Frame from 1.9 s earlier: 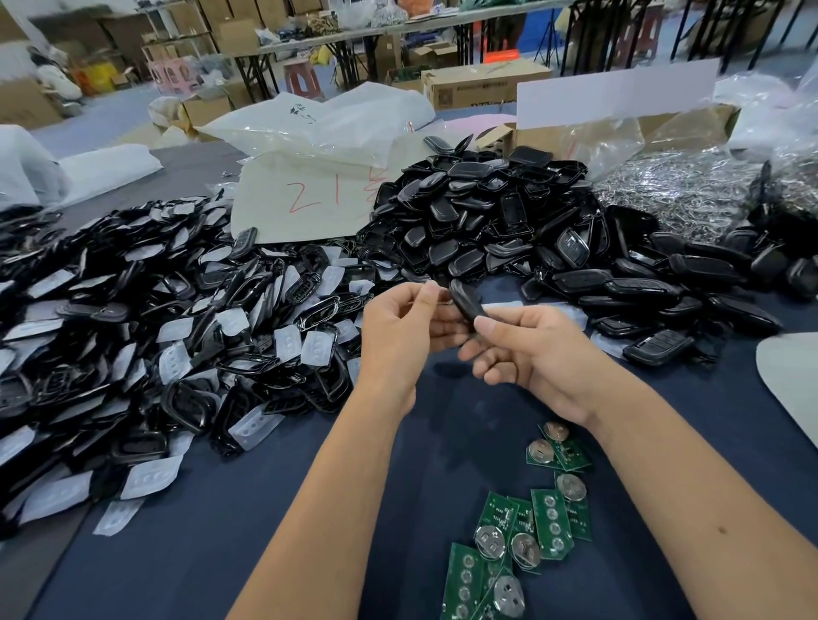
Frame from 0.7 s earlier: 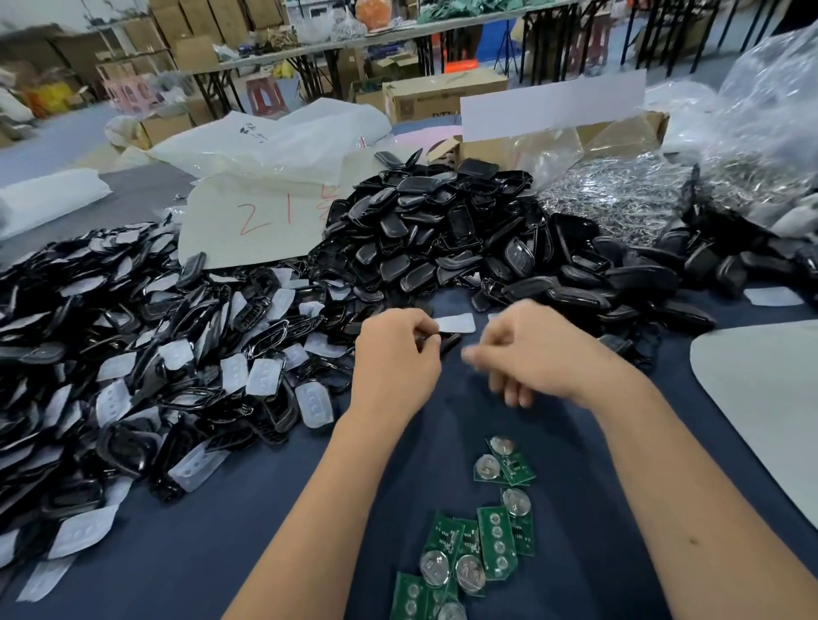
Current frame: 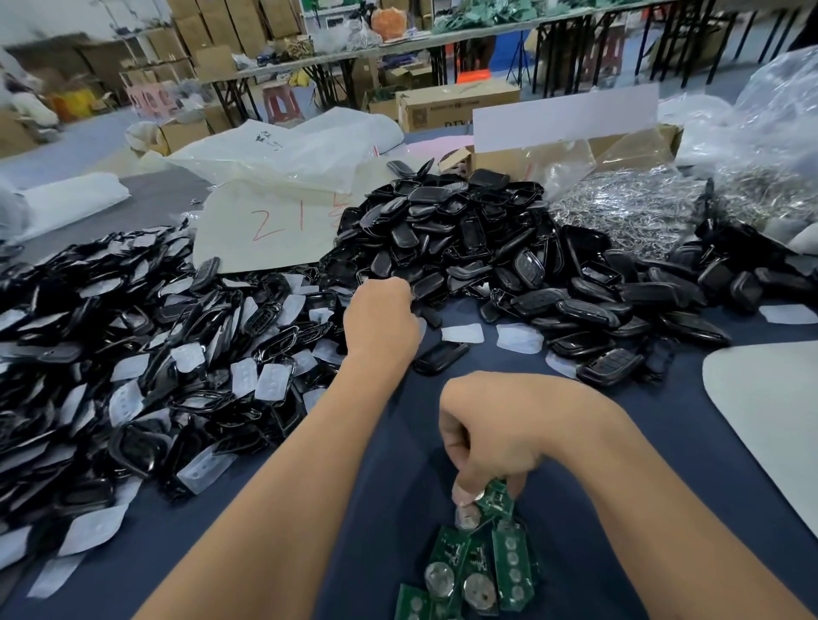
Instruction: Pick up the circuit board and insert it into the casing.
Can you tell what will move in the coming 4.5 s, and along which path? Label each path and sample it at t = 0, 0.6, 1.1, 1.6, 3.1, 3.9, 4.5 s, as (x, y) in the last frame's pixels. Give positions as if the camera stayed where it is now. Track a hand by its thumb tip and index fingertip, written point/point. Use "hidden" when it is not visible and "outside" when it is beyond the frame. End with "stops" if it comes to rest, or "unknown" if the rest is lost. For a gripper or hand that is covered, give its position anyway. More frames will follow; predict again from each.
green circuit board: (495, 500) (459, 326) (474, 305) (444, 325) (409, 358) (189, 325) outside
black key fob back casing: hidden (400, 327) (406, 331) (405, 346) (410, 353) (180, 323) outside
left hand: (399, 317)/(399, 315) (413, 332)/(402, 304) (396, 344)/(425, 322) (382, 339)/(377, 346) (400, 356)/(391, 352) (171, 317)/(169, 328) outside
right hand: (464, 494)/(479, 470) (468, 307)/(472, 315) (478, 319)/(489, 300) (454, 325)/(456, 314) (415, 352)/(434, 344) (205, 313)/(215, 316) (101, 393)/(70, 407)

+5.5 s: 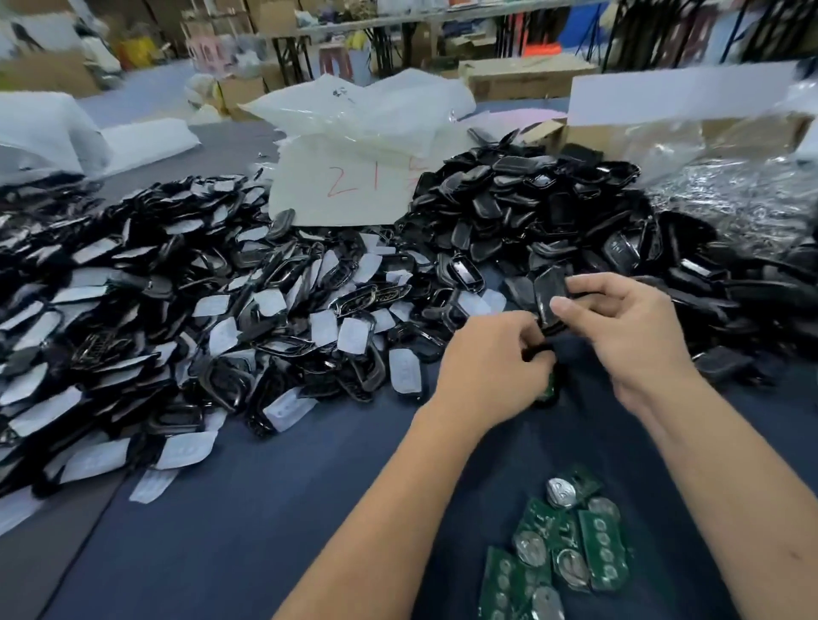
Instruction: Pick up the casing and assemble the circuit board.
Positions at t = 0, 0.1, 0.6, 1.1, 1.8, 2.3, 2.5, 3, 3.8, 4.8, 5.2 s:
green circuit board: (547, 385) (534, 374) (534, 374) (534, 374) (534, 374) (534, 374) (536, 381) (495, 327) (490, 326) hidden hidden
black key fob back casing: (547, 387) (534, 376) (534, 376) (534, 376) (534, 376) (534, 376) (536, 383) (490, 324) (488, 323) (517, 331) hidden
black key fob front casing with button pad: (551, 298) (550, 300) (532, 310) (524, 303) (528, 300) (542, 302) (566, 292) (558, 297) (528, 310) (527, 320) (516, 299)
left hand: (545, 354)/(539, 351) (514, 328)/(513, 331) (515, 326)/(515, 330) (504, 318)/(514, 317) (508, 312)/(519, 317) (530, 320)/(528, 320) (550, 346)/(520, 331) (496, 306)/(487, 324) (491, 317)/(493, 304) (528, 322)/(537, 315) (497, 309)/(519, 306)
right hand: (549, 303)/(560, 285) (551, 307)/(553, 289) (535, 308)/(546, 288) (536, 309)/(541, 290) (549, 304)/(545, 280) (535, 295)/(547, 289) (575, 278)/(568, 280) (573, 291)/(553, 277) (542, 315)/(536, 311) (533, 294)/(543, 314) (534, 297)/(520, 302)

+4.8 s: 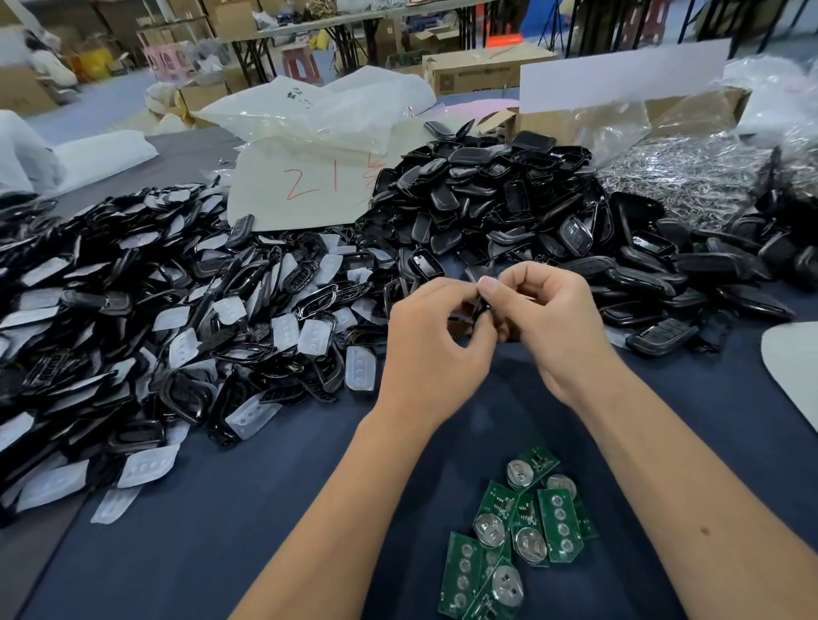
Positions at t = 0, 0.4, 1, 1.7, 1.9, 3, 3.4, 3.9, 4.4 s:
black key fob back casing: (468, 320) hidden hidden hidden hidden (439, 310) (443, 320) (439, 313) (447, 305)
black key fob front casing with button pad: (478, 308) (468, 289) (476, 292) (467, 283) (488, 285) (481, 304) (483, 307) (477, 311) (473, 314)
left hand: (479, 311)/(487, 303) (451, 300)/(473, 295) (457, 302)/(467, 305) (454, 301)/(455, 306) (471, 302)/(469, 308) (435, 308)/(433, 300) (441, 324)/(437, 294) (441, 315)/(429, 294) (450, 304)/(437, 311)
right hand: (483, 282)/(494, 302) (485, 286)/(473, 291) (488, 297)/(488, 276) (470, 285)/(474, 282) (486, 281)/(486, 280) (495, 296)/(477, 283) (497, 298)/(479, 288) (490, 302)/(472, 293) (486, 305)/(474, 299)

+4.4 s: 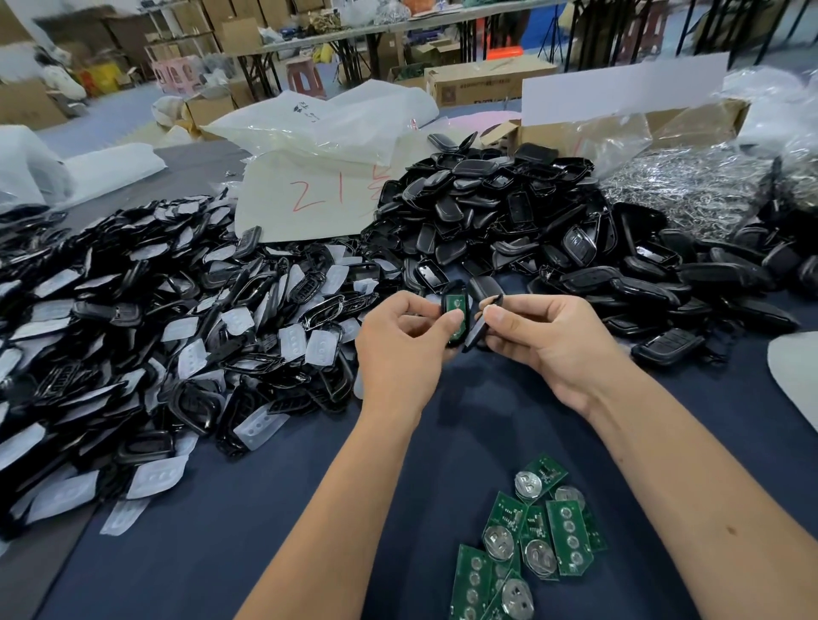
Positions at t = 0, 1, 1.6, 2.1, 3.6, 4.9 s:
black key fob back casing: (454, 314) (466, 327) (476, 325) (480, 333) (478, 324) (486, 328)
left hand: (456, 313)/(444, 321) (482, 341)/(480, 294) (475, 339)/(490, 324) (456, 326)/(468, 324) (463, 320)/(469, 306) (461, 343)/(460, 318)
right hand: (492, 315)/(480, 308) (471, 310)/(481, 318) (483, 306)/(483, 293) (480, 355)/(472, 310) (492, 314)/(480, 310) (480, 340)/(474, 316)

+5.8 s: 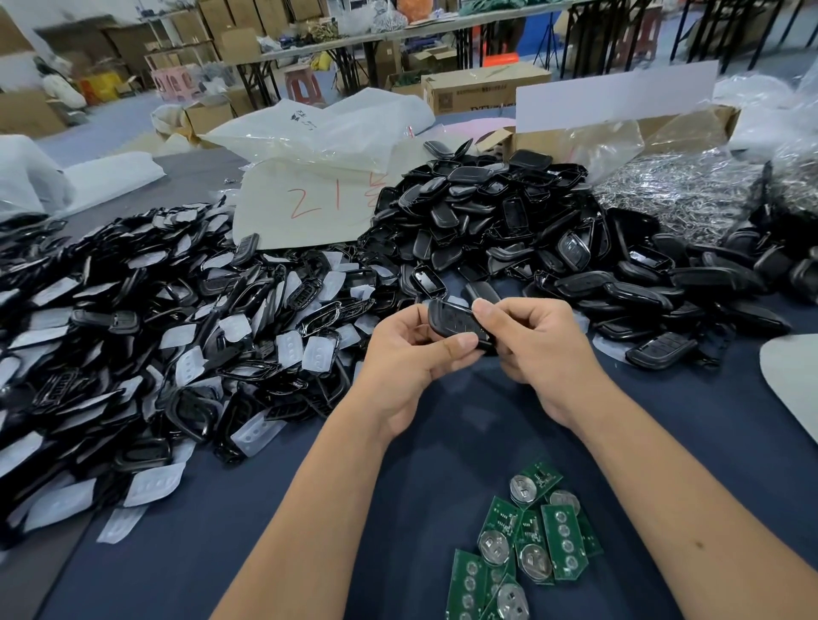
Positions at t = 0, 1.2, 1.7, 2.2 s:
black key fob back casing: (459, 329) (465, 317) (574, 271) hidden
black key fob front casing with button pad: (460, 322) (468, 312) (577, 267) hidden
left hand: (473, 343)/(465, 320) (454, 321)/(460, 306) (553, 286)/(558, 272) (545, 272)/(556, 270)
right hand: (476, 301)/(490, 344) (476, 310)/(478, 323) (579, 273)/(565, 292) (597, 272)/(590, 258)

